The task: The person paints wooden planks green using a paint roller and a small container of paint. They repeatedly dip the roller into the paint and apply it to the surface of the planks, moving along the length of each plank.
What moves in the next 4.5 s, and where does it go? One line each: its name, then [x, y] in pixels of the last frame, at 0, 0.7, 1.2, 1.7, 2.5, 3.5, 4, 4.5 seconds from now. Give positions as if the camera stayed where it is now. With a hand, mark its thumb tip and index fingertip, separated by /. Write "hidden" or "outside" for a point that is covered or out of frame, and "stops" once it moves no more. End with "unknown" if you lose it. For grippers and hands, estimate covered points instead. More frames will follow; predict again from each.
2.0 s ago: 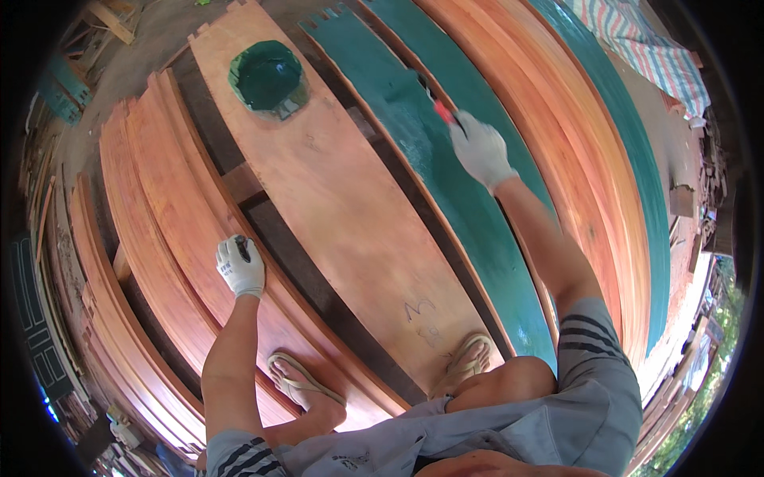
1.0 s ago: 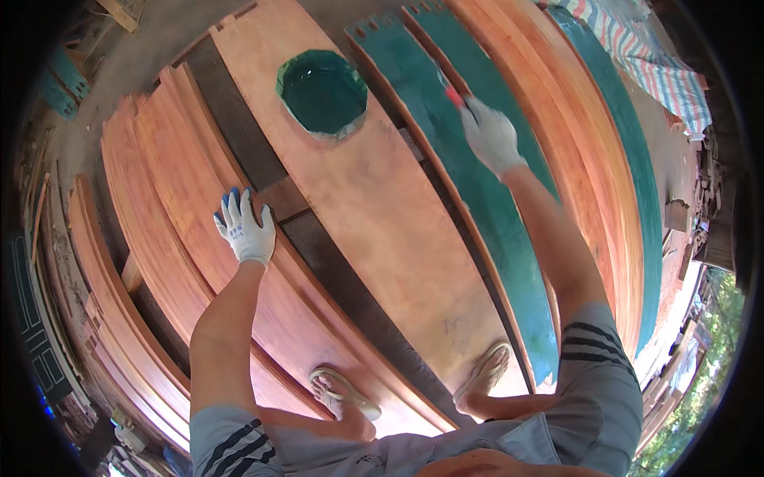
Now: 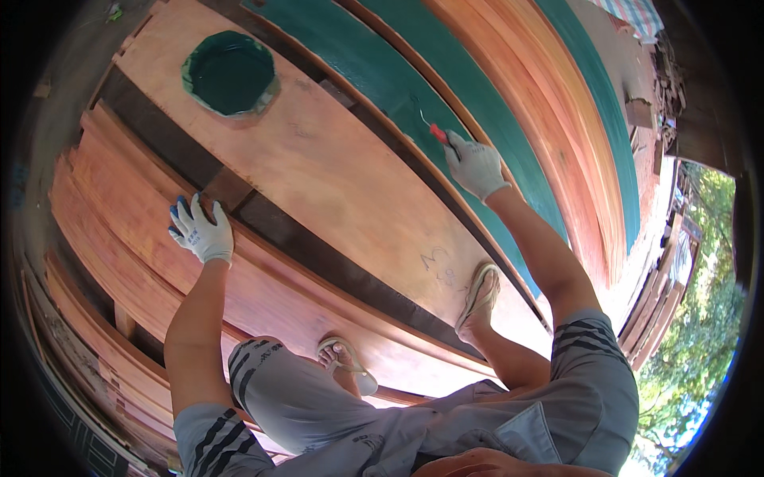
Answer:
small paint roller with red handle: [432, 128] [554, 216] [401, 84] [250, 80] [177, 112] [316, 27] [333, 33] [341, 29]
octagonal container of green paint: [229, 75] [229, 75] [229, 75] [227, 77] [143, 126] [283, 14] [294, 15] [292, 10]
left hand: [214, 204]/[195, 194] [224, 198]/[202, 187] [203, 161]/[197, 155] [225, 110]/[228, 124] [154, 163]/[164, 167] [250, 54]/[253, 68] [270, 50]/[265, 63] [261, 52]/[262, 66]
right hand: [448, 148]/[450, 142] [556, 234]/[555, 232] [419, 107]/[422, 106] [266, 82]/[269, 80] [200, 118]/[205, 112] [333, 49]/[339, 45] [357, 39]/[351, 49] [373, 38]/[361, 47]

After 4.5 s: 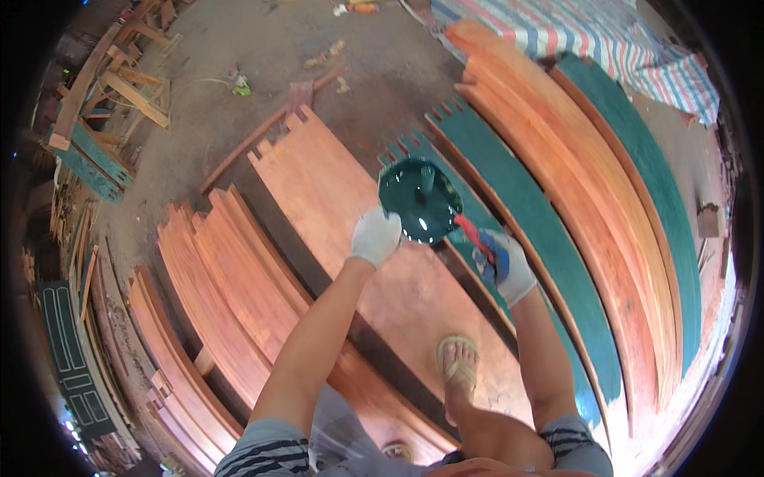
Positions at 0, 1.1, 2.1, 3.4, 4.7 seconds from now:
small paint roller with red handle: [457, 218] [425, 241] [422, 233] [395, 242] [311, 163]
octagonal container of green paint: [420, 200] [389, 225] [371, 229] [347, 239] [249, 288]
left hand: [388, 218]/[386, 227] [367, 241]/[365, 247] [352, 247]/[353, 255] [329, 256]/[333, 265] [251, 307]/[259, 313]
right hand: [482, 232]/[471, 237] [445, 252]/[442, 255] [450, 243]/[442, 255] [428, 252]/[416, 264] [325, 174]/[334, 170]

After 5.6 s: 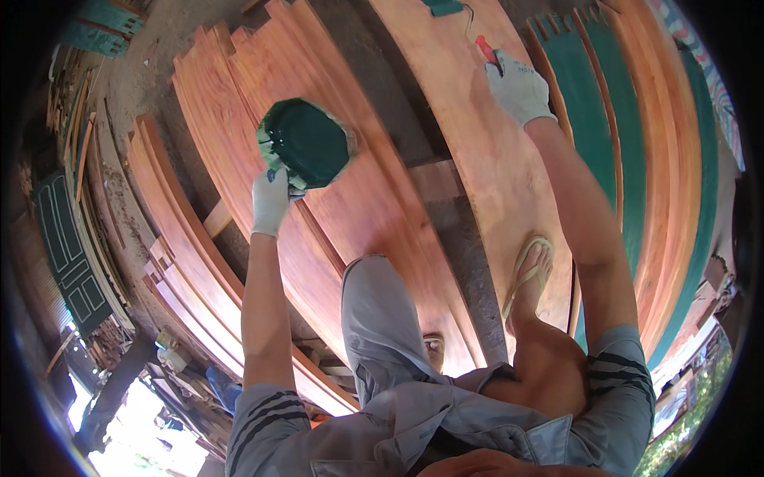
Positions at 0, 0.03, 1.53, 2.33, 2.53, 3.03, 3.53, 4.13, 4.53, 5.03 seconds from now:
small paint roller with red handle: [480, 41] [479, 41] outside [531, 194] [490, 85] outside [453, 22] outside [487, 88] [488, 34]
left hand: [282, 168]/[292, 169] [279, 170]/[290, 170] [291, 164]/[303, 166] [317, 189]/[287, 195] [318, 194]/[289, 199] [324, 197]/[295, 200] stops
right hand: [490, 65]/[495, 60] [491, 65]/[496, 61] [451, 12]/[460, 16] [537, 222]/[543, 206] [503, 115]/[507, 101] outside [467, 43]/[477, 45] outside [496, 116]/[501, 107] [495, 54]/[501, 55]

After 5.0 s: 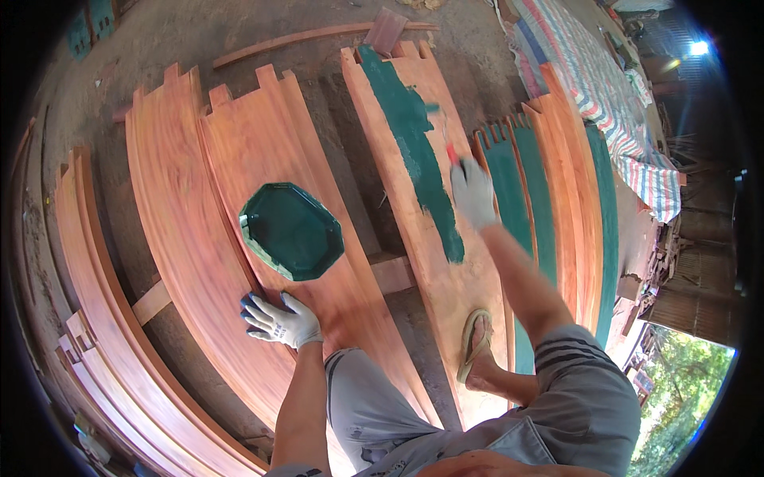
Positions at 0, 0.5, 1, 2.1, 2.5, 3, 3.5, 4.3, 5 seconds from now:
small paint roller with red handle: [450, 148] [395, 58] [387, 61] [434, 169] [391, 79] [407, 125] [425, 177] [452, 212] [397, 117]
right hand: [455, 167]/[457, 166] [403, 70]/[405, 77] [396, 70]/[399, 78] [442, 190]/[446, 190] [397, 91]/[402, 99] [413, 141]/[419, 145] [430, 196]/[437, 195] [457, 231]/[459, 230] [401, 132]/[405, 134]

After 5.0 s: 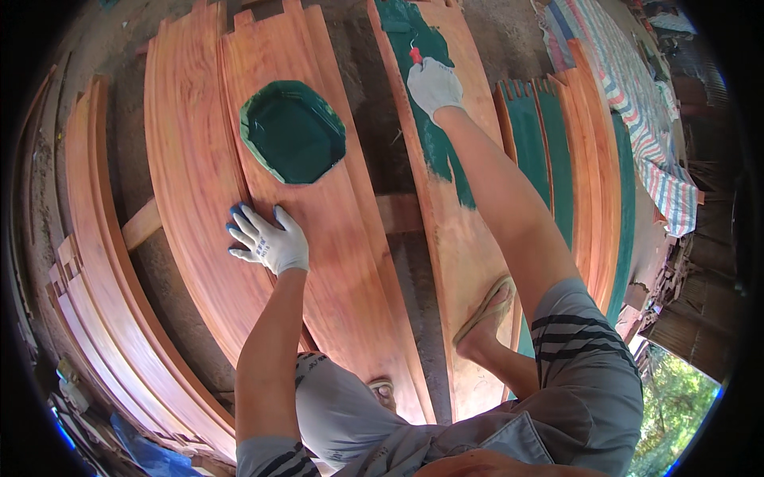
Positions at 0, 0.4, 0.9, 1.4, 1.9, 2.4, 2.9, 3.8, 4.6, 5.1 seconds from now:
small paint roller with red handle: [414, 51] [423, 52] [434, 90] [444, 146] [454, 195] [467, 264] [481, 183] [449, 46] [451, 20] [455, 14]
right hand: [417, 64]/[421, 70] [427, 64]/[430, 72] [438, 107]/[444, 109] [447, 167]/[453, 164] [456, 216]/[461, 210] [469, 283]/[474, 273] [484, 203]/[487, 200] [455, 59]/[460, 64] [456, 25]/[459, 37] [460, 17]/[464, 29]

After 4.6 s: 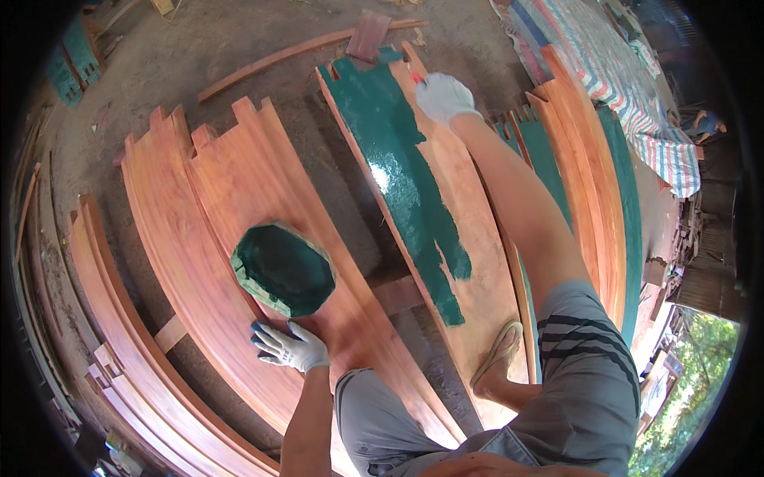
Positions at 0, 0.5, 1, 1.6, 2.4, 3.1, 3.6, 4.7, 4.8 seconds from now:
small paint roller with red handle: [415, 75] [418, 67] [432, 88] [441, 106] [425, 104] [494, 314] [455, 213] [495, 345] [491, 330]
right hand: [421, 83]/[428, 92] [424, 72]/[431, 81] [439, 98]/[444, 107] [450, 120]/[450, 124] [432, 119]/[436, 126] [499, 329]/[502, 323] [461, 231]/[464, 231] [498, 353]/[501, 348] [494, 342]/[498, 337]

